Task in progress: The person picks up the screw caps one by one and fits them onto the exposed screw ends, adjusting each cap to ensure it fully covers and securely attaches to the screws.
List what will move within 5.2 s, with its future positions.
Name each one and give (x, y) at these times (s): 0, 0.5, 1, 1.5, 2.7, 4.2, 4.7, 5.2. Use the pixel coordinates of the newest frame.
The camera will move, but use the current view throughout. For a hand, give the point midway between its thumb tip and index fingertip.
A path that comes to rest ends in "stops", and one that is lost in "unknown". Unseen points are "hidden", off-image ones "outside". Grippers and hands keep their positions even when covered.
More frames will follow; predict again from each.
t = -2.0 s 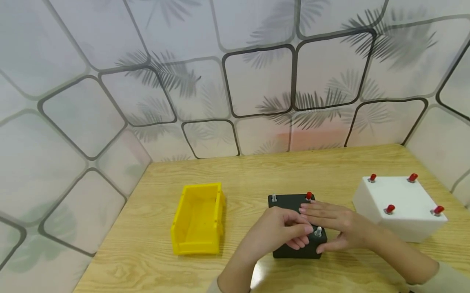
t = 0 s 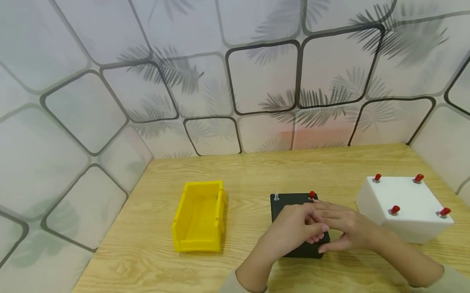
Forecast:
left hand: (326, 227) (325, 228) (319, 215) (305, 206) (274, 197) (231, 199) (217, 198) (211, 199)

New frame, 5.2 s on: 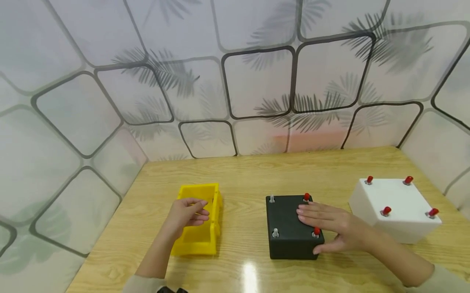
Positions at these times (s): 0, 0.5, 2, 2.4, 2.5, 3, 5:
left hand: (206, 203) (206, 204) (215, 206) (216, 204) (217, 203) (217, 205) (211, 209)

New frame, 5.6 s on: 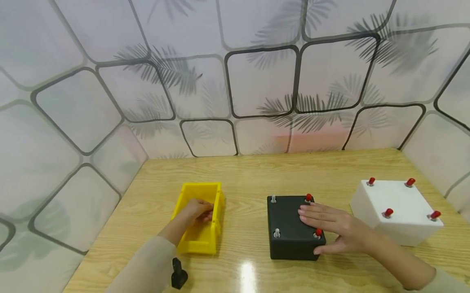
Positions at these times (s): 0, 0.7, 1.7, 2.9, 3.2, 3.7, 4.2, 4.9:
red screw cap: hidden hidden hidden (211, 208) (210, 204) (214, 204) (218, 205) (228, 201)
left hand: (214, 207) (213, 206) (215, 208) (210, 208) (211, 204) (215, 202) (220, 201) (229, 199)

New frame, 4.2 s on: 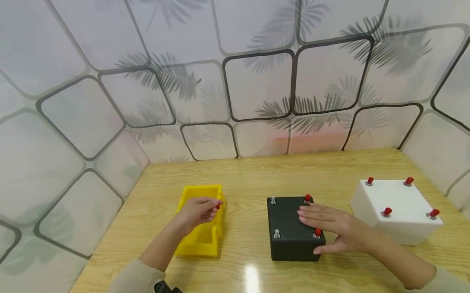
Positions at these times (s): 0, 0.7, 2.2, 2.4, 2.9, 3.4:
red screw cap: (218, 207) (228, 203) (256, 195) (260, 192) (271, 191) (272, 194)
left hand: (220, 203) (229, 200) (257, 192) (261, 190) (272, 188) (273, 190)

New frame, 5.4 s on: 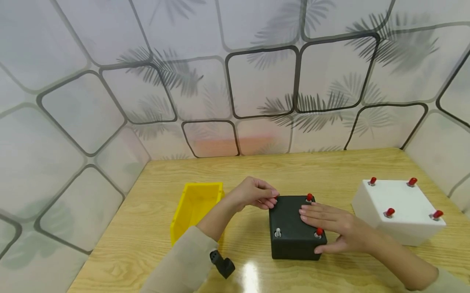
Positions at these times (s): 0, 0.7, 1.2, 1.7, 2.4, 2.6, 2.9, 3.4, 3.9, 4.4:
left hand: (278, 194) (277, 194) (271, 192) (262, 191) (244, 189) (236, 189) (230, 189) (220, 191) (210, 194) (211, 197)

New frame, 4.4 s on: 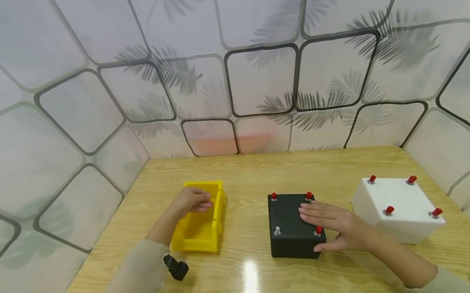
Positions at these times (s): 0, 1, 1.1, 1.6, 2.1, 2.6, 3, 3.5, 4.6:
left hand: (211, 195) (217, 202) (218, 202) (219, 202) (219, 204) (213, 209) (215, 207) (215, 205) (212, 202)

